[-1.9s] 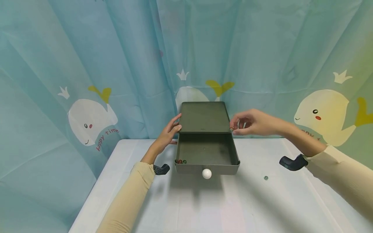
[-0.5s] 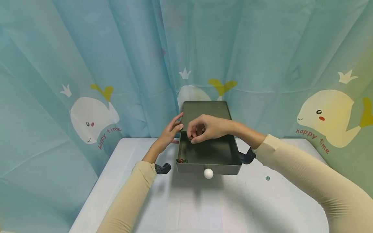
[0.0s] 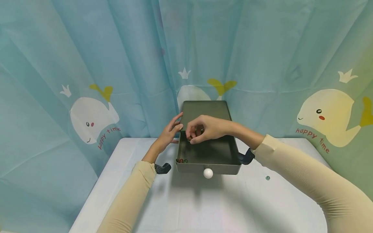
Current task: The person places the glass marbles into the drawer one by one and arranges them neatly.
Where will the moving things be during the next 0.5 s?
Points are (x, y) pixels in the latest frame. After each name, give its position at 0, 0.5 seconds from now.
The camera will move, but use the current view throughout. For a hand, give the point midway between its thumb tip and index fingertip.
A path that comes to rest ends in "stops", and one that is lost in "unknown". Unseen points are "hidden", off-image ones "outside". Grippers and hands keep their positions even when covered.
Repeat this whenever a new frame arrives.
dark glass marble: (189, 140) (189, 156)

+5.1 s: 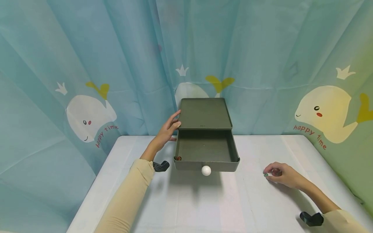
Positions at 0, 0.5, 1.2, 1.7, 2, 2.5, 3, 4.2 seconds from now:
pale green glass marble: (266, 174) (265, 174) (265, 174) (265, 161) (264, 150) (266, 138) (267, 127) (232, 118)
right hand: (267, 176) (267, 176) (267, 176) (266, 164) (265, 154) (267, 142) (269, 131) (234, 122)

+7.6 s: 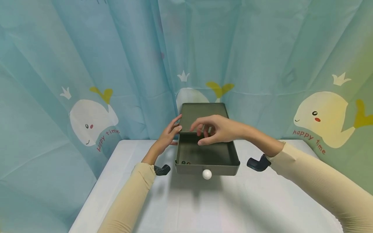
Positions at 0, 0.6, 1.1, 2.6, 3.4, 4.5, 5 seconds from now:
dark green drawer with white knob: (207, 156) (207, 156) (207, 156) (207, 156) (208, 155) (207, 143) (206, 139)
right hand: (195, 138) (214, 144) (231, 154) (208, 183) (203, 177) (201, 158) (201, 151)

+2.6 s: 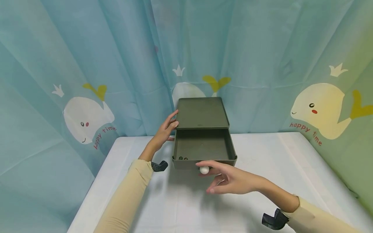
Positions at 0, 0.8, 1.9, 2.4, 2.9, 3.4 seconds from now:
dark green drawer with white knob: (204, 151) (204, 150) (203, 139) (203, 135) stops
right hand: (205, 179) (200, 173) (198, 154) (198, 146) (198, 143) (198, 140)

